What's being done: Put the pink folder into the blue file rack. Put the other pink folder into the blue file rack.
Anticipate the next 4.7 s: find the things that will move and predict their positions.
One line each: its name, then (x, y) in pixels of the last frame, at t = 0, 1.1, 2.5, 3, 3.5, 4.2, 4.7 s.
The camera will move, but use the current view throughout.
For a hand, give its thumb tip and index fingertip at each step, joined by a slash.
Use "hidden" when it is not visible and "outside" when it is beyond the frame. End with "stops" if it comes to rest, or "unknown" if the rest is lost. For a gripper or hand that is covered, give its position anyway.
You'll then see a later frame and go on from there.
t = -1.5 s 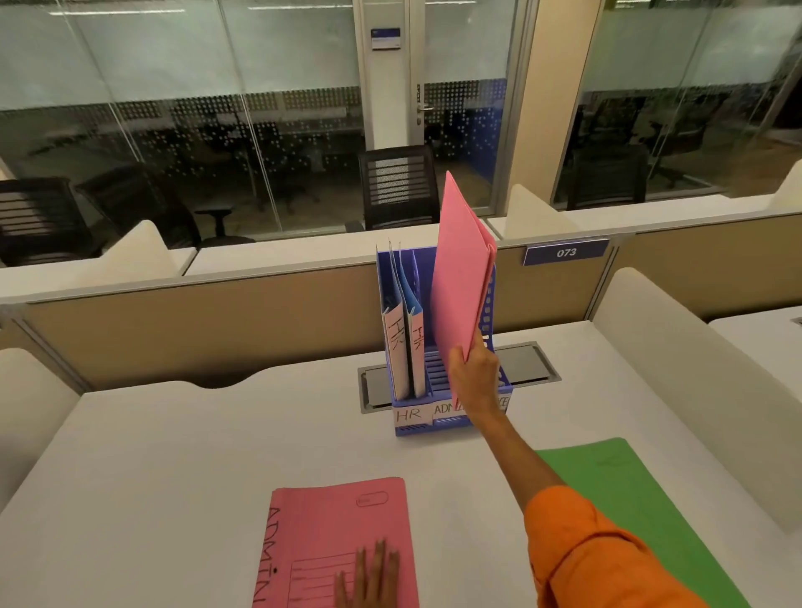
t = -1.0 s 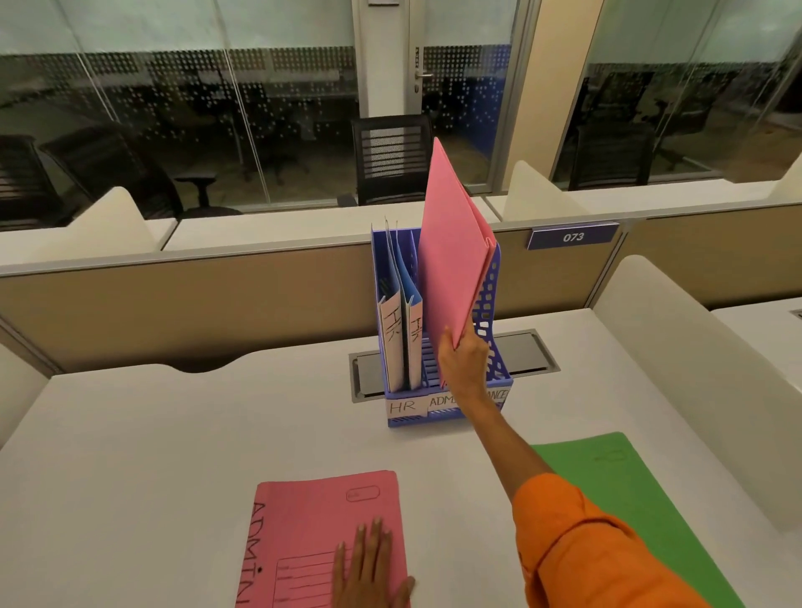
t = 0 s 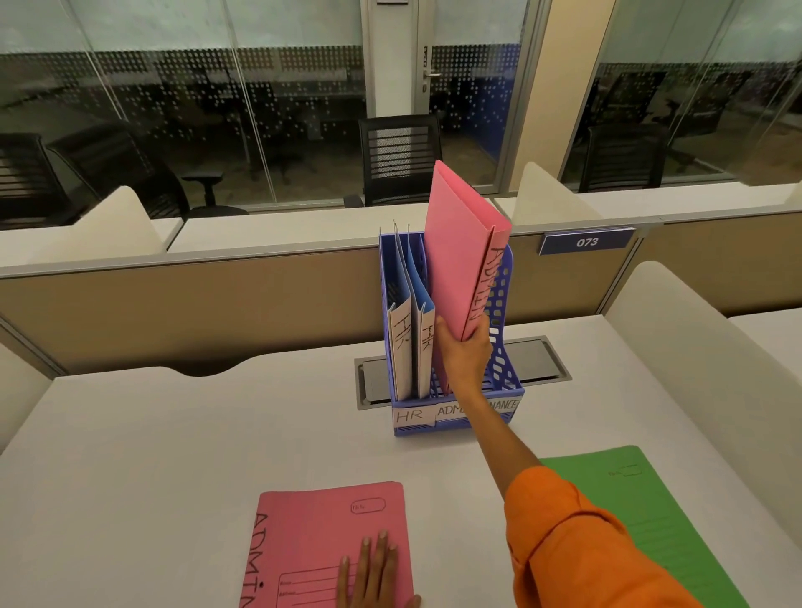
pink ADMIN folder: (464, 261) (446, 306) stops
pink ADMIN folder: (328, 562) (328, 562) outside outside (374, 559) (459, 503) (535, 460)
left hand: (404, 565)/(387, 516) (398, 555)/(380, 511) outside outside outside/(328, 577) outside/(482, 578) outside/(406, 574)
right hand: (438, 315)/(468, 307) (426, 386)/(453, 359) outside outside outside/(376, 575) outside/(503, 558) outside/(581, 575)

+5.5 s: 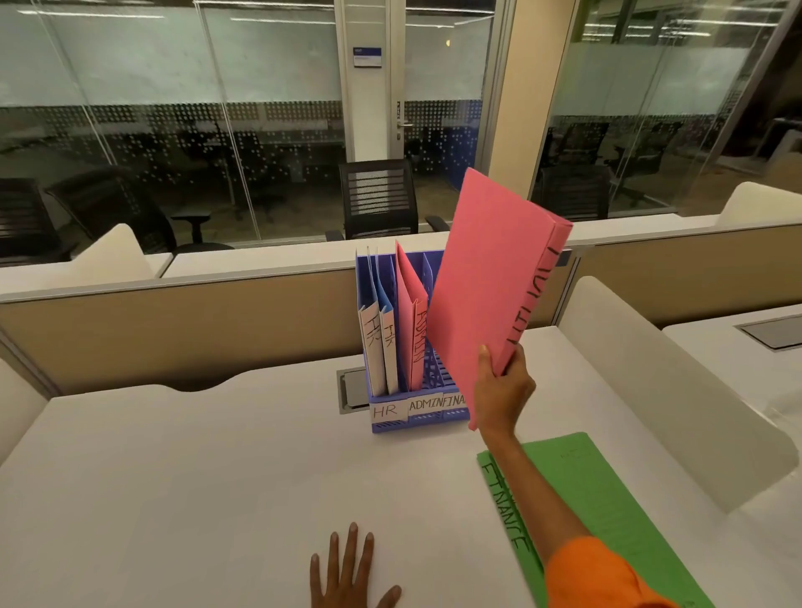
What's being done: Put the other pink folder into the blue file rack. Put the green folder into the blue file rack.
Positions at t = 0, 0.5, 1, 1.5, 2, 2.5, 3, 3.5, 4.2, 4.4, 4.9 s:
pink ADMIN folder: (494, 288) (465, 260) (441, 261) (438, 290) (431, 319) stops
green FINANCE folder: (601, 514) (601, 514) (601, 514) (601, 514) (601, 514) (601, 514) (601, 514) (601, 514) (592, 538) (598, 534) (614, 532)
left hand: (403, 587)/(372, 520) (403, 592)/(373, 530) (399, 583)/(369, 524) (395, 583)/(368, 538) (393, 570)/(368, 538) (398, 574)/(375, 522) (403, 574)/(366, 535) (413, 590)/(370, 539) (410, 591)/(362, 547) (405, 591)/(357, 545) (405, 582)/(379, 531)
right hand: (485, 346)/(491, 343) (456, 317)/(464, 311) (439, 312)/(447, 310) (421, 338)/(438, 325) (411, 377)/(428, 350) (441, 425)/(457, 398) (519, 541)/(539, 512) (538, 570)/(583, 546) (554, 579)/(553, 522) (560, 568)/(555, 548) (591, 553)/(588, 519)

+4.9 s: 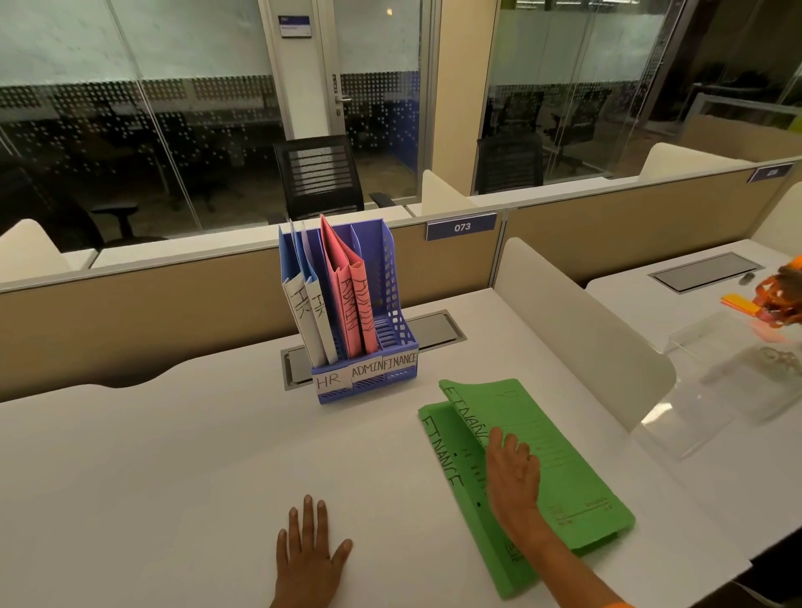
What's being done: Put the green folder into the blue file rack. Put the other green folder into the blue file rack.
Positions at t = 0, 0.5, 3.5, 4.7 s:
green FINANCE folder: (541, 461) (501, 372) (390, 279) (390, 279)
green FINANCE folder: (476, 489) (476, 489) (476, 489) (535, 497)
right hand: (508, 476)/(506, 449) (518, 408)/(514, 407) unknown

